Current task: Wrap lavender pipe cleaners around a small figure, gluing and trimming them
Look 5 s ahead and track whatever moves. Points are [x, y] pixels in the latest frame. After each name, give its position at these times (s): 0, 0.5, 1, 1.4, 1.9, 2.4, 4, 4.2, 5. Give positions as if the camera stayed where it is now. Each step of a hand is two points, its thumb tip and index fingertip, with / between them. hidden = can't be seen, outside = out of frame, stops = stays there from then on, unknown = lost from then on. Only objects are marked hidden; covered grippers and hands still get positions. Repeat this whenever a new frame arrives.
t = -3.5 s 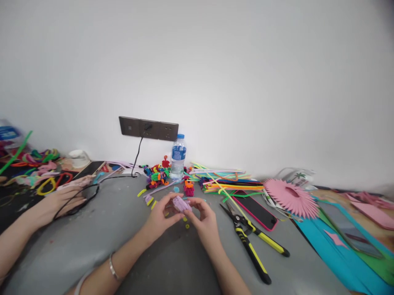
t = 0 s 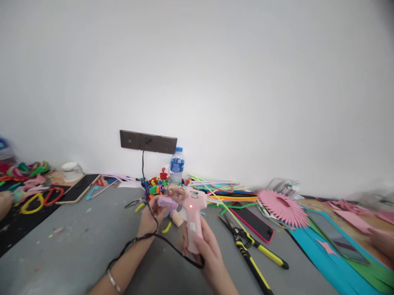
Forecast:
small figure wrapped in lavender pipe cleaners: [169, 205] [170, 207] [171, 209] [171, 210] [171, 211] [169, 209] [186, 229] [185, 227] [176, 215]
pink hot glue gun: [193, 210] [203, 224] [202, 226] [202, 229] [201, 229] [199, 230] [47, 221] [55, 227] [90, 232]
left hand: [170, 205]/[167, 199] [168, 208]/[166, 200] [169, 210]/[170, 205] [169, 211]/[170, 207] [169, 212]/[170, 208] [169, 211]/[169, 207] [181, 231]/[188, 225] [178, 231]/[185, 223] unknown
right hand: [196, 233]/[183, 217] [205, 241]/[189, 237] [201, 240]/[189, 244] [199, 241]/[193, 260] [197, 241]/[191, 259] [195, 243]/[191, 266] [34, 258]/[59, 224] [53, 251]/[80, 216] [173, 205]/[170, 208]

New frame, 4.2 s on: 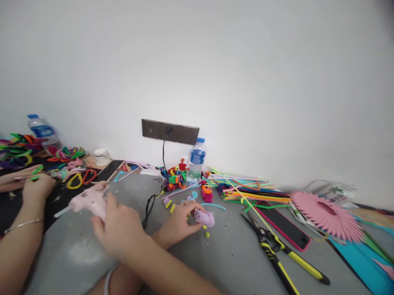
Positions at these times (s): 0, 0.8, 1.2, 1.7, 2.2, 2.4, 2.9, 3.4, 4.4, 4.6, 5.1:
small figure wrapped in lavender pipe cleaners: [205, 218] [198, 205] [197, 206] [197, 208] [196, 207] [196, 207] [197, 207] [196, 204] [194, 201] stops
pink hot glue gun: [91, 202] [118, 210] stops
right hand: [91, 222]/[110, 195] [195, 196]/[192, 198] [208, 202]/[205, 203] [208, 204]/[208, 208] [208, 206]/[208, 211] [208, 206]/[207, 212] [209, 206]/[207, 212] [208, 207]/[203, 207] [205, 209]/[198, 205] stops

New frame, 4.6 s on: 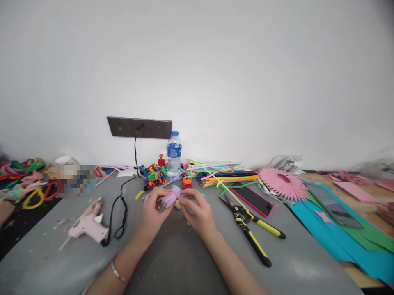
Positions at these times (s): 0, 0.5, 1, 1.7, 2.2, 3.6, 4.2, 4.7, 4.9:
small figure wrapped in lavender pipe cleaners: [172, 197] [170, 197] [171, 197] [170, 195] [171, 195] [170, 194] [169, 194] [168, 193] [165, 192]
left hand: [173, 201]/[170, 198] [173, 201]/[169, 198] [172, 201]/[170, 197] [169, 199]/[165, 190] [170, 199]/[167, 190] [170, 199]/[167, 184] [171, 199]/[168, 186] [168, 196]/[165, 184] [165, 193]/[162, 183]

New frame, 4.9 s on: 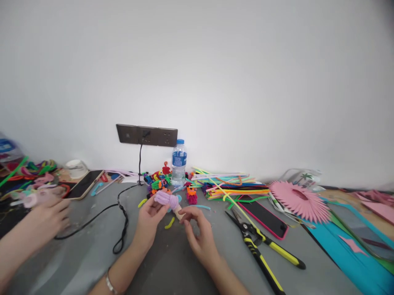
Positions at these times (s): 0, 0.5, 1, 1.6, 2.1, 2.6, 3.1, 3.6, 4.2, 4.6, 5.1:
right hand: [187, 220]/[181, 214] [186, 219]/[183, 209] [196, 210]/[190, 214] [196, 213]/[195, 217] [203, 216]/[205, 219] [204, 217]/[205, 220] [203, 217]/[204, 220] [201, 214]/[202, 219] [200, 210]/[199, 217] [200, 207]/[199, 216] [209, 200]/[203, 210]

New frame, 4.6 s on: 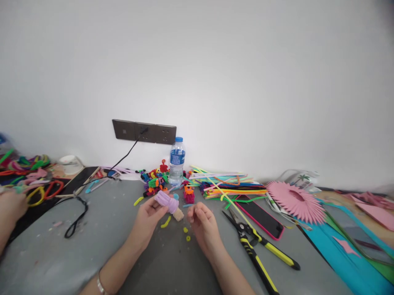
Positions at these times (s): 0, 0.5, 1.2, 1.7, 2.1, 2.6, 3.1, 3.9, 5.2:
left hand: [168, 205]/[166, 194] [168, 205]/[167, 195] [167, 205]/[165, 193] [168, 206]/[167, 194] [172, 211]/[170, 197] [174, 214]/[173, 199] stops
right hand: [197, 209]/[196, 217] [206, 201]/[200, 211] [194, 206]/[194, 200] [189, 209]/[190, 198] [180, 218]/[180, 202] [178, 219]/[181, 210] stops

